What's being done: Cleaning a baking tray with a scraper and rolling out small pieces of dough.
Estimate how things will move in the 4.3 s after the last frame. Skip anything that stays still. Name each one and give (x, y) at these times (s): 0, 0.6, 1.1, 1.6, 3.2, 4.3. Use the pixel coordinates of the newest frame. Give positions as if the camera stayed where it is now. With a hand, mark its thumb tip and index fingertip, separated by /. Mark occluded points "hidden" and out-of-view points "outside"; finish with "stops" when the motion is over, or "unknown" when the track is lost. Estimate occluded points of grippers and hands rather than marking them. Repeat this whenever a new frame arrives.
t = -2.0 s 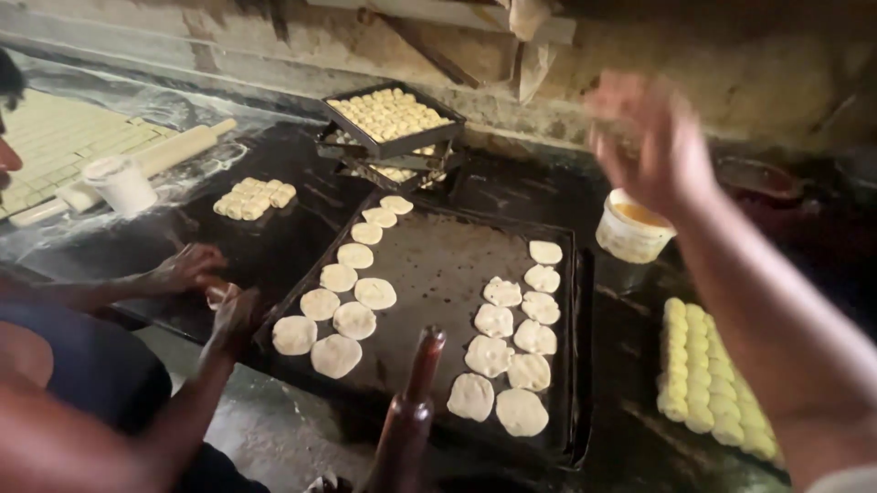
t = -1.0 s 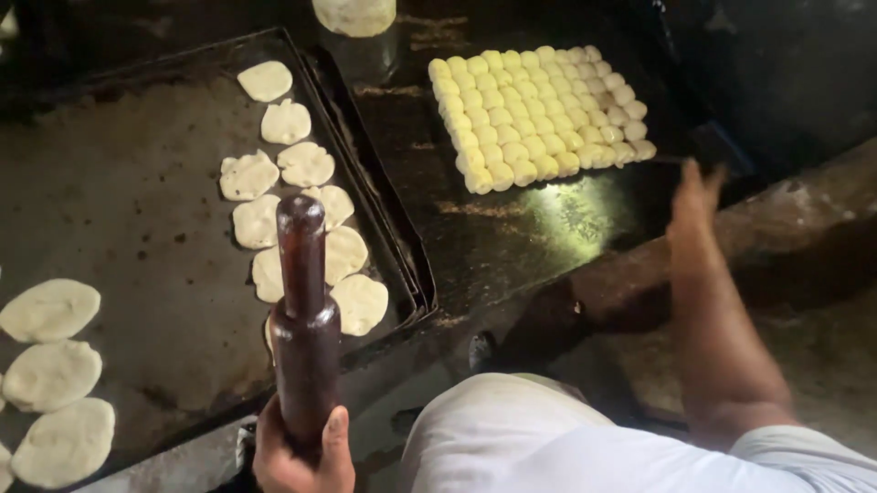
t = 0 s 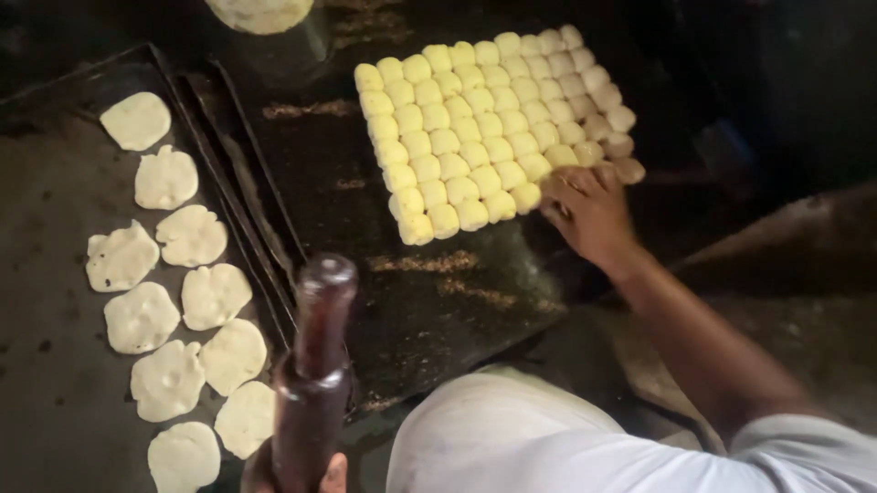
dark wooden rolling pin: (310, 411) (313, 416) hidden hidden hidden (291, 460)
right hand: (552, 204)/(549, 190) (529, 77)/(526, 50) outside outside (572, 85)/(572, 111) (395, 229)/(379, 170)

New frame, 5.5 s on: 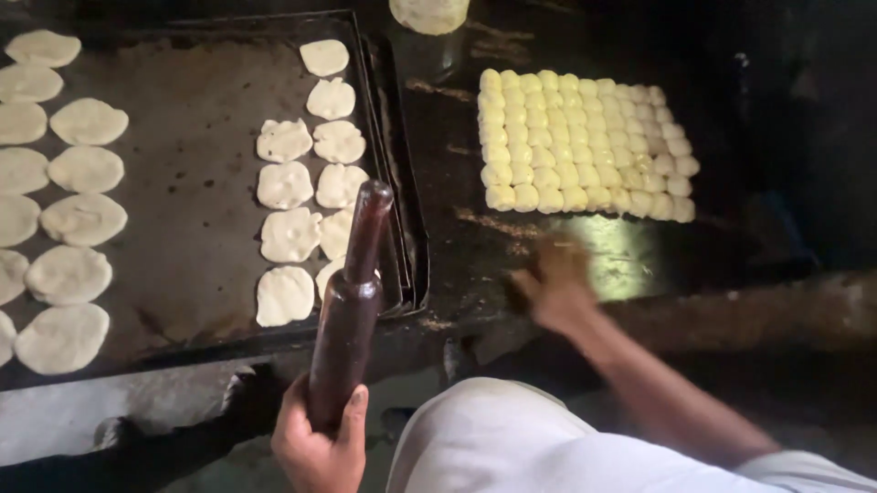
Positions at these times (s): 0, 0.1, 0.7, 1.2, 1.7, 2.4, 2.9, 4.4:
dark wooden rolling pin: (343, 345) (333, 341) (330, 345) (457, 311) (564, 267) (556, 306) (541, 295) (534, 269)
small dough piece: (500, 197) (500, 197) (468, 187) (587, 252) (590, 244) (582, 256) (397, 168) (268, 104)
small dough piece: (526, 199) (526, 199) (526, 199) (526, 199) (526, 199) (526, 199) (526, 199) (594, 182)
left hand: (364, 384)/(318, 369) (357, 385)/(312, 370) (343, 394)/(303, 377) (459, 353)/(413, 330) (541, 284)/(522, 245) (528, 328)/(535, 283) (515, 304)/(516, 283) (518, 300)/(502, 271)
right hand: (516, 272)/(532, 231) (456, 298)/(463, 254) (486, 193)/(471, 184) (597, 269)/(589, 226) (646, 248)/(645, 250) (592, 251)/(591, 234) (425, 145)/(414, 129) (596, 194)/(591, 169)

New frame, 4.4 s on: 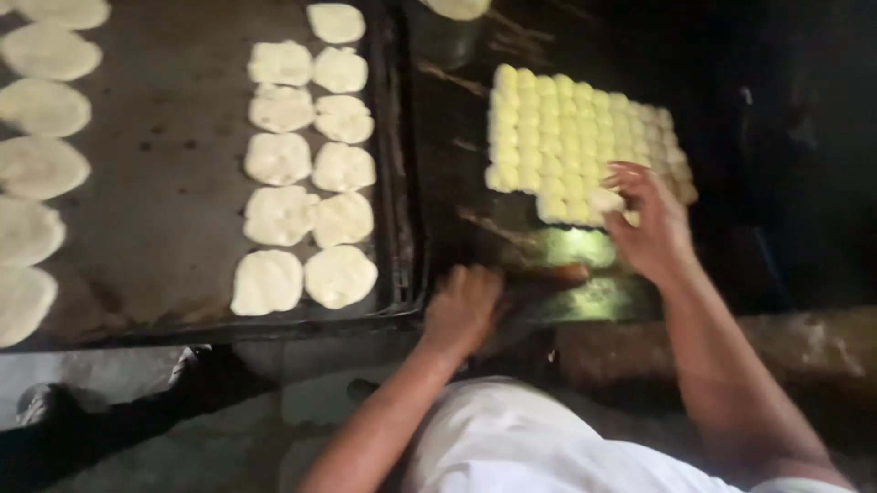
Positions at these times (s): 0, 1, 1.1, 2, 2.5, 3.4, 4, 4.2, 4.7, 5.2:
dark wooden rolling pin: (528, 281) (584, 251) (587, 240) (554, 315) (547, 299) (523, 261) (581, 269) (592, 264) (550, 319) (555, 307)
small dough piece: (607, 203) (603, 273) (603, 273) (395, 120) (270, 13) (270, 13) (270, 13) (270, 13) hidden hidden
small dough piece: (552, 210) (552, 210) (552, 210) hidden hidden (613, 281) (615, 290) (615, 290) (601, 281) (236, 236)
left hand: (506, 310)/(495, 278) (569, 246)/(543, 220) (573, 238)/(547, 211) (508, 318)/(513, 297) (520, 316)/(520, 292) (504, 291)/(481, 259) (566, 286)/(543, 251) (575, 265)/(555, 231) (513, 339)/(528, 295) (514, 328)/(522, 283)
right hand: (602, 215)/(604, 189) (673, 234)/(673, 229) (670, 231)/(670, 225) (425, 91)/(420, 81) outside (611, 299)/(615, 259) (660, 258)/(664, 252) (661, 254)/(663, 251) (607, 278)/(608, 271) (293, 252)/(258, 241)

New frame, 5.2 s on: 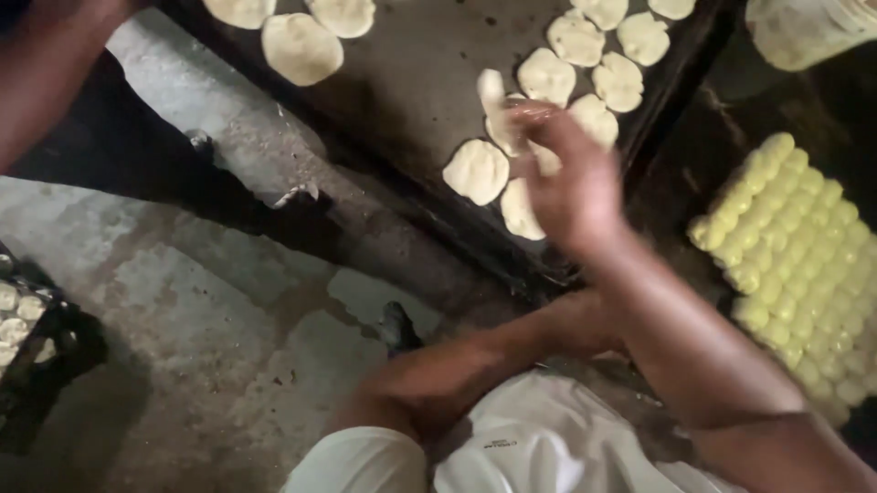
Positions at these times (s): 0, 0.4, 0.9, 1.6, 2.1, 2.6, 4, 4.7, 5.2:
dark wooden rolling pin: (670, 364) (679, 359) (683, 354) (694, 336) (703, 375) (680, 380) (692, 327) (734, 374) (703, 370)
small dough piece: (499, 110) (449, 134) stops
small dough piece: (786, 308) (793, 315) (803, 323) (743, 392) (760, 372) (739, 370) (486, 91) stops
small dough piece: (798, 317) (798, 317) (798, 317) (798, 317) (798, 317) hidden (871, 370) (526, 43) (526, 43)
left hand: (613, 355)/(652, 323) (630, 353)/(653, 334) (634, 350)/(661, 314) (653, 332)/(673, 290) (688, 366)/(716, 327) (629, 351)/(664, 334) (643, 334)/(663, 294) (694, 365)/(719, 324) (677, 374)/(711, 342)
right hand: (520, 153)/(507, 125) (737, 178)/(699, 151) (794, 331)/(797, 314) (730, 424)/(750, 399) (790, 417)/(785, 410) (750, 364)/(756, 357) (813, 366)/(847, 351) (833, 433)/(827, 436) (774, 413)/(774, 406)

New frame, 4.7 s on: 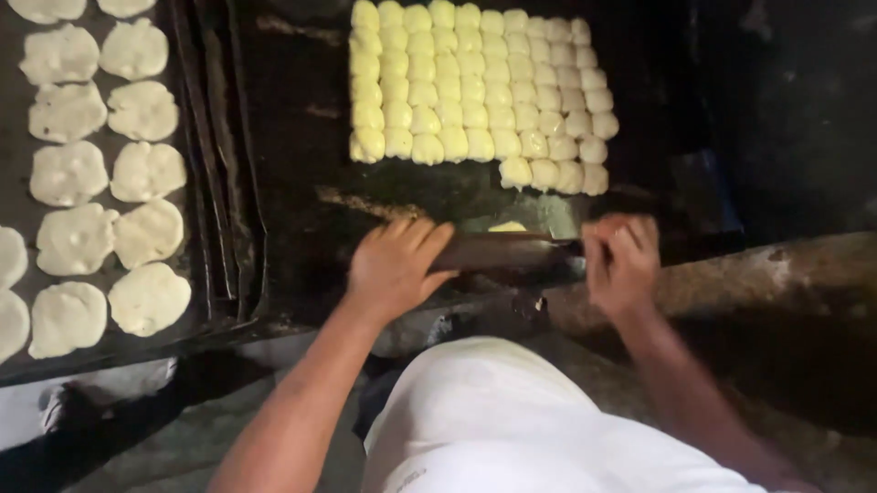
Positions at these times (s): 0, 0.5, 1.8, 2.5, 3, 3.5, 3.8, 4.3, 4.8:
dark wooden rolling pin: (486, 252) (481, 259) (461, 280) (424, 216) (509, 242) (503, 266) (466, 291) (455, 278) (481, 279)
small dough piece: (515, 173) (515, 173) hidden (533, 223) (538, 216) (533, 229) (538, 237) (322, 167) (25, 71)
left hand: (450, 273)/(440, 226) (453, 286)/(455, 239) (431, 286)/(428, 268) (411, 252)/(378, 219) (477, 260)/(464, 212) (466, 279)/(482, 235) (433, 307)/(444, 261) (425, 289)/(425, 262) (435, 285)/(442, 268)
right hand: (584, 234)/(585, 238) (560, 241)/(558, 234) (387, 87)/(369, 86) (542, 247)/(535, 201) (603, 228)/(605, 228) (561, 232)/(564, 221) (557, 228)/(559, 215) (81, 62)/(35, 35) (508, 57)/(475, 51)

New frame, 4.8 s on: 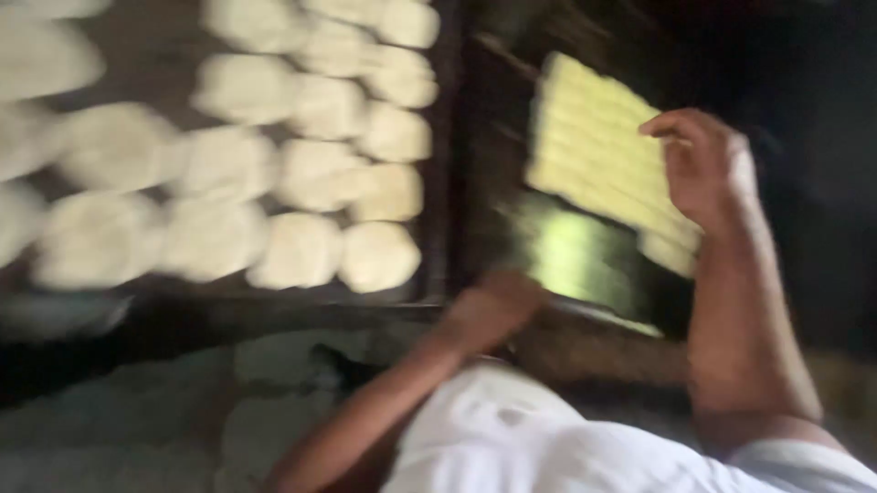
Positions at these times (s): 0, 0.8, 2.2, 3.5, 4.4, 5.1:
dark wooden rolling pin: (575, 318) (555, 252) (573, 314) (550, 242) (604, 286) (558, 311)
small dough piece: hidden (629, 282) (462, 177) outside stops
small dough piece: (678, 246) (678, 246) hidden (624, 268) (615, 265) outside
left hand: (526, 314)/(536, 299) (529, 282)/(520, 243) (527, 322)/(534, 287) (530, 274)/(518, 236) (584, 301)/(594, 258) (515, 320)/(530, 289)
right hand: (674, 140)/(646, 126) (617, 315)/(632, 272) (486, 150)/(480, 142) (632, 292)/(638, 259) (659, 277)/(659, 267) outside

